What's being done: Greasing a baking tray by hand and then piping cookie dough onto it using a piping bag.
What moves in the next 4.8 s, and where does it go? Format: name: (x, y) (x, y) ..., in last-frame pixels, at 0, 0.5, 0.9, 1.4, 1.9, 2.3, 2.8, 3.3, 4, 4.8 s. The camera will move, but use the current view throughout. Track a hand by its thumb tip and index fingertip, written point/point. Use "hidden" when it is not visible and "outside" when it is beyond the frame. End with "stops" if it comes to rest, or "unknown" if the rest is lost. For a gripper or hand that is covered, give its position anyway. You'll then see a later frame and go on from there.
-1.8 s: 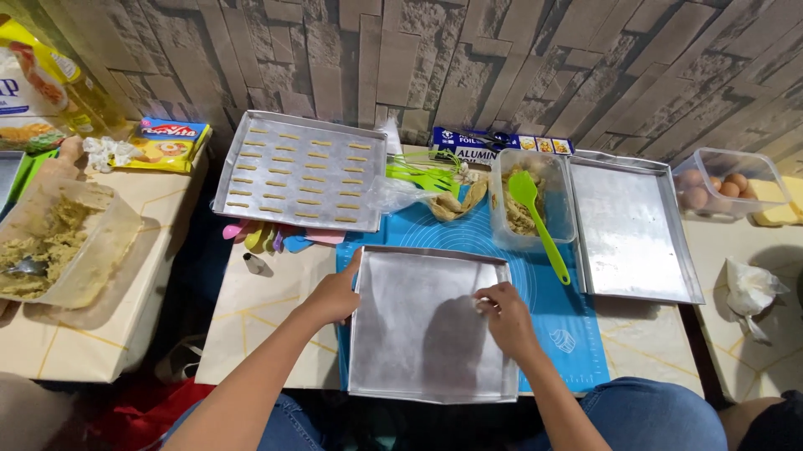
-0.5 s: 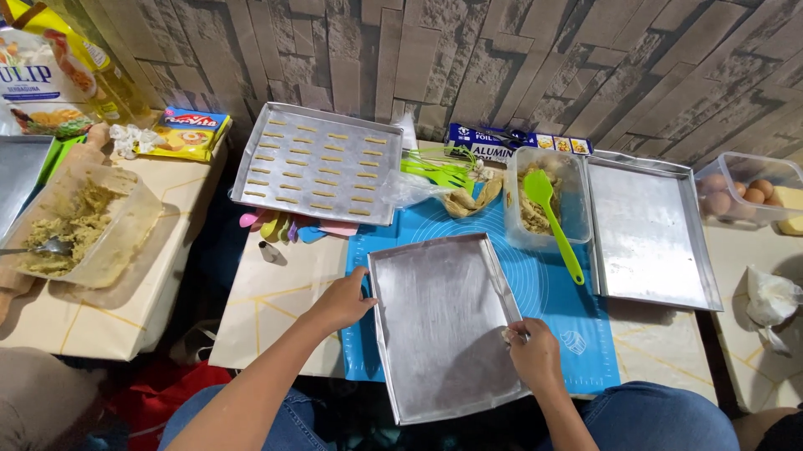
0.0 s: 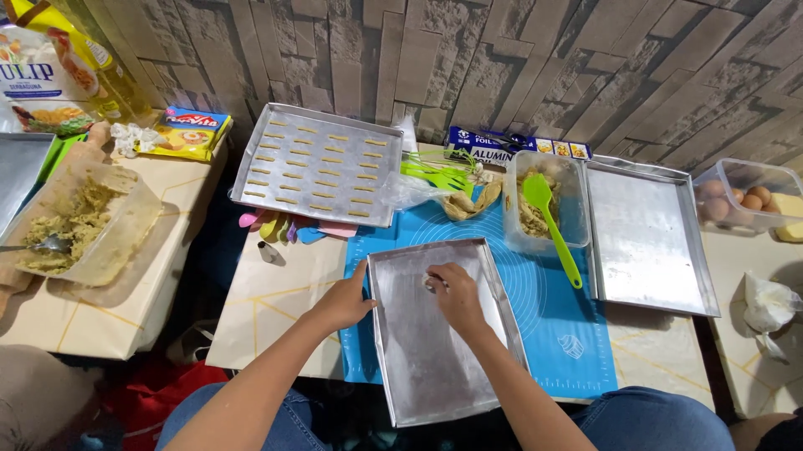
empty aluminium baking tray: (445, 331) (446, 333) (448, 332) (447, 333) (448, 330) (446, 329) (445, 330) (444, 331) (442, 329) (440, 315)
small white greasing tissue wad: (429, 281) (404, 313) (404, 263) (380, 303) (418, 294) (386, 287) (437, 298) (419, 283) (391, 344) (496, 295)
left hand: (371, 295)/(361, 263) (371, 299)/(361, 263) (375, 305)/(364, 263) (375, 307)/(365, 262) (371, 307)/(364, 262) (369, 302)/(364, 263) (369, 300)/(362, 263) (369, 303)/(362, 264) (369, 303)/(363, 263) (372, 279)/(367, 248)
right hand: (426, 279)/(427, 272) (400, 313)/(400, 311) (402, 257)/(402, 257) (381, 292)/(376, 298) (415, 295)/(411, 289) (390, 284)/(381, 289) (438, 301)/(431, 296) (420, 283)/(418, 282) (392, 343)/(388, 347) (496, 298)/(492, 291)

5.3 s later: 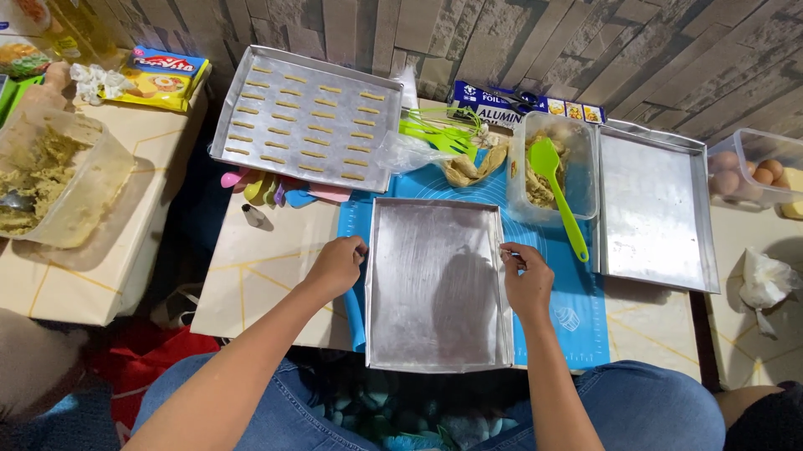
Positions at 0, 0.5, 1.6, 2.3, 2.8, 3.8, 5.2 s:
small white greasing tissue wad: (506, 254) (483, 248) (376, 298) (403, 296) (391, 343) (444, 357) (447, 326)
left hand: (357, 253)/(364, 252) (365, 273)/(362, 275) (372, 338)/(361, 270) (372, 317)/(372, 268) (369, 319)/(369, 270) (373, 308)/(369, 268) (375, 298)/(373, 261)
right hand: (507, 258)/(503, 248) (486, 241)/(479, 238) (377, 292)/(373, 305) (413, 292)/(398, 293) (395, 345)/(391, 353) (455, 350)/(456, 370) (447, 329)/(446, 331)

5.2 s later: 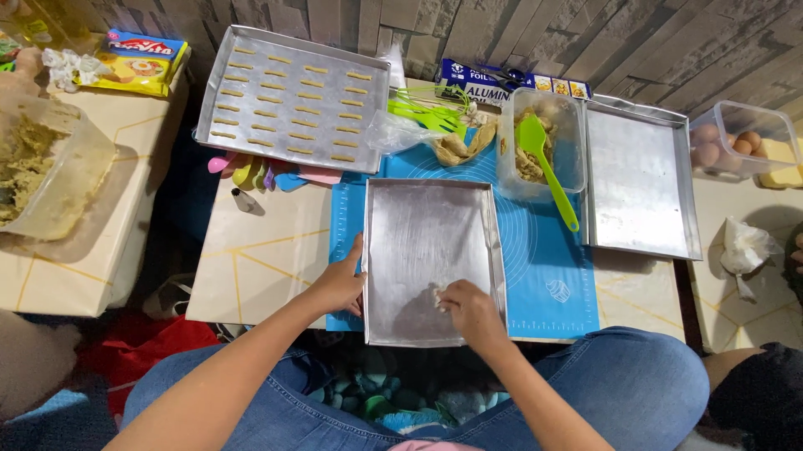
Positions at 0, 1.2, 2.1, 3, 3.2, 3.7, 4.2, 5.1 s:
small white greasing tissue wad: (440, 298) (473, 221) (470, 194) (371, 235) (371, 266) (405, 315) (416, 203) (390, 190)
right hand: (441, 301)/(439, 303) (480, 218)/(470, 222) (479, 184)/(472, 195) (380, 229)/(368, 237) (381, 261)/(370, 269) (411, 323)/(406, 319) (414, 198)/(411, 204) (389, 188)/(390, 189)

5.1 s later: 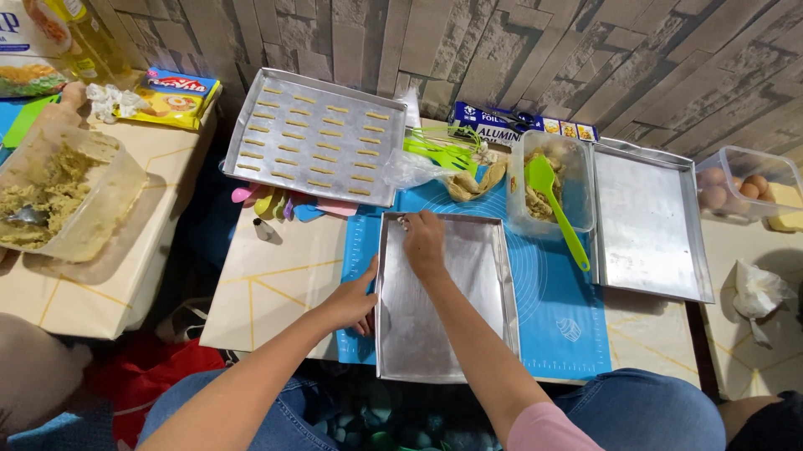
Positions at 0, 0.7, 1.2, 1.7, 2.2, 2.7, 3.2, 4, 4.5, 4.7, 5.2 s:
small white greasing tissue wad: (404, 222) (390, 309) (483, 291) (480, 222) (497, 354) (457, 369) (401, 336) (389, 367) (431, 243) (416, 229) (382, 227)
right hand: (403, 220)/(404, 221) (394, 303)/(390, 312) (482, 291)/(486, 295) (481, 221)/(481, 226) (503, 343)/(504, 357) (457, 358)/(467, 374) (411, 331)/(406, 342) (406, 372)/(392, 371) (434, 242)/(428, 246) (415, 225)/(413, 228) (381, 224)/(376, 226)

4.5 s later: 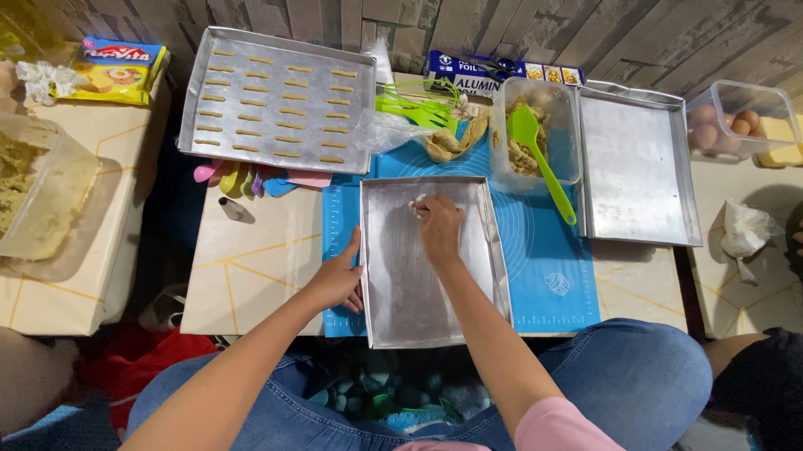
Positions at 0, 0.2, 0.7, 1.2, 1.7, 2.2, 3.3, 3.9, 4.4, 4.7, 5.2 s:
small white greasing tissue wad: (418, 207) (401, 193) (365, 194) (452, 186) (481, 235) (490, 314) (375, 333) (366, 225) (391, 185) (467, 190) (427, 198)
right hand: (421, 206)/(414, 210) (400, 189)/(398, 193) (363, 190)/(359, 194) (455, 185)/(453, 184) (482, 227)/(479, 234) (493, 304)/(497, 320) (373, 323)/(373, 333) (364, 220)/(368, 222) (402, 183)/(395, 188) (471, 196)/(471, 202) (431, 203)/(429, 205)

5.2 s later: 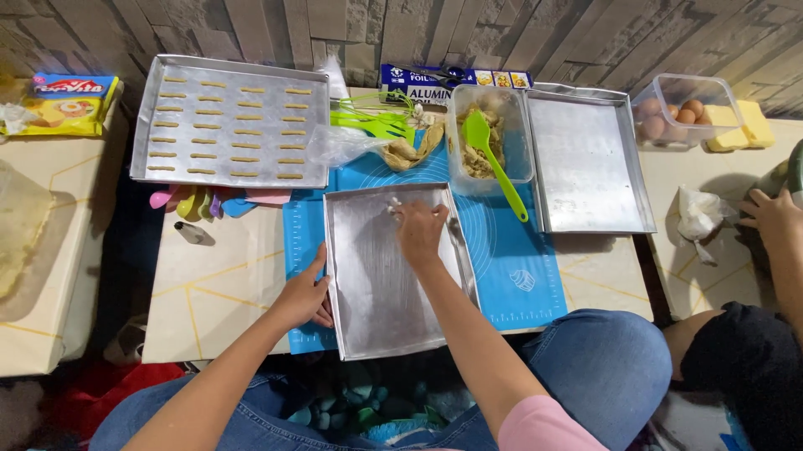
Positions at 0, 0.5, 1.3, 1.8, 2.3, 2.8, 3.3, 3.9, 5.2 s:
small white greasing tissue wad: (395, 208) (420, 272) (428, 190) hidden hidden hidden hidden hidden hidden
clear piping bag with dough: (388, 149) (388, 149) (388, 149) (388, 149) (388, 149) (425, 124) (430, 261) (414, 298) (414, 298)
pink plastic dough scraper: (269, 197) (269, 197) (269, 197) (269, 197) (269, 197) (269, 197) (269, 197) (274, 201) (300, 216)
left hand: (337, 281)/(334, 245) (330, 283)/(326, 251) (303, 267)/(308, 239) (331, 239)/(340, 219) (375, 148)/(386, 130) (407, 113)/(408, 124) (416, 285)/(426, 275) (265, 220)/(264, 207) (295, 236)/(304, 245)
right hand: (400, 213)/(398, 214) (426, 266)/(420, 273) (432, 191)/(431, 183) (425, 206)/(414, 210) (472, 274)/(460, 269) (465, 258)/(451, 263) (462, 219)/(429, 226) (437, 247)/(437, 220) (438, 244)/(432, 233)

